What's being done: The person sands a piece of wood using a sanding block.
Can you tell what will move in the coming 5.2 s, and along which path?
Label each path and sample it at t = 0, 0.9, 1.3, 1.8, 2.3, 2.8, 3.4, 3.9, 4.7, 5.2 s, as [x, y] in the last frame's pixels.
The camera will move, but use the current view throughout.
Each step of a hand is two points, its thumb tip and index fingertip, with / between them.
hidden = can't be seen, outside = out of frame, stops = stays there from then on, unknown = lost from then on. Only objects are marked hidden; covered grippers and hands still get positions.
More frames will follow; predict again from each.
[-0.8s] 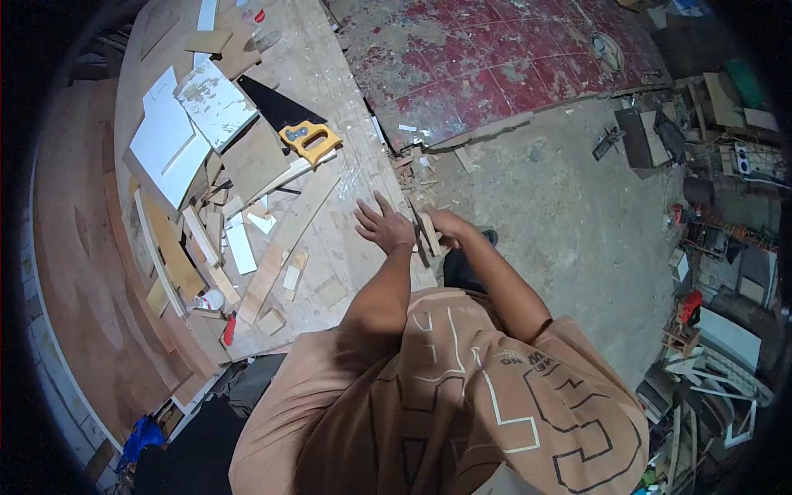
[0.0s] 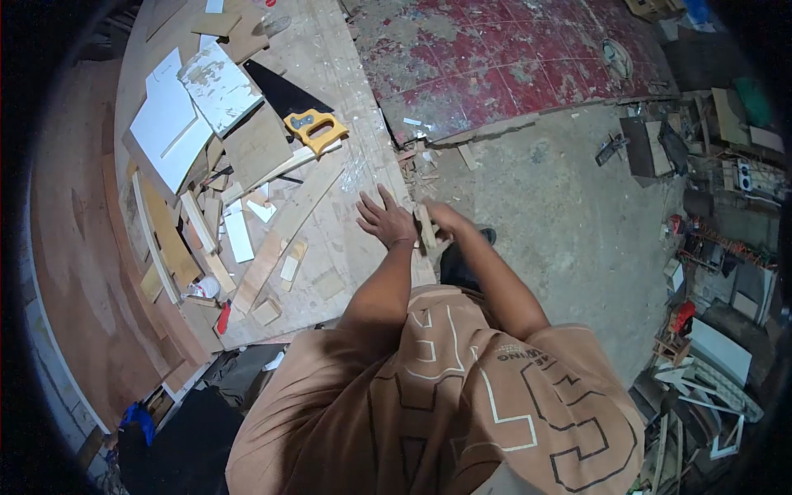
wooden sanding block: [426, 229] [440, 236] [444, 254] [437, 248] [451, 248] [452, 240] [438, 235] [432, 222] stops
right hand: [420, 200]/[417, 220] [417, 211]/[427, 227] [430, 223]/[431, 245] [435, 213]/[426, 230] [439, 216]/[436, 243] [425, 221]/[430, 234] [420, 243]/[423, 246] [417, 227]/[425, 227] [419, 239]/[424, 238] [427, 198]/[418, 221]

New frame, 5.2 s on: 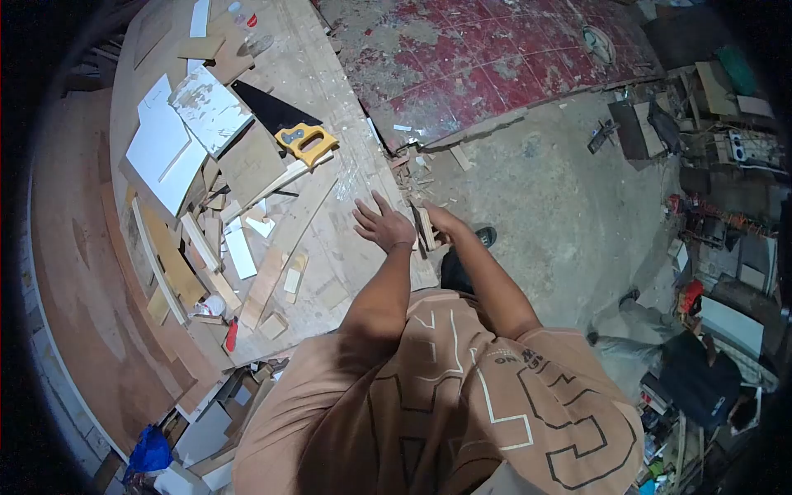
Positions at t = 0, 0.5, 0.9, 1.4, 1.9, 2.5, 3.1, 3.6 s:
right hand: [421, 200]/[415, 224] [409, 210]/[412, 225] [418, 231]/[420, 228] [421, 197]/[414, 217] [423, 201]/[415, 220] [417, 224]/[422, 221] [416, 235]/[422, 226] [423, 205]/[419, 226]

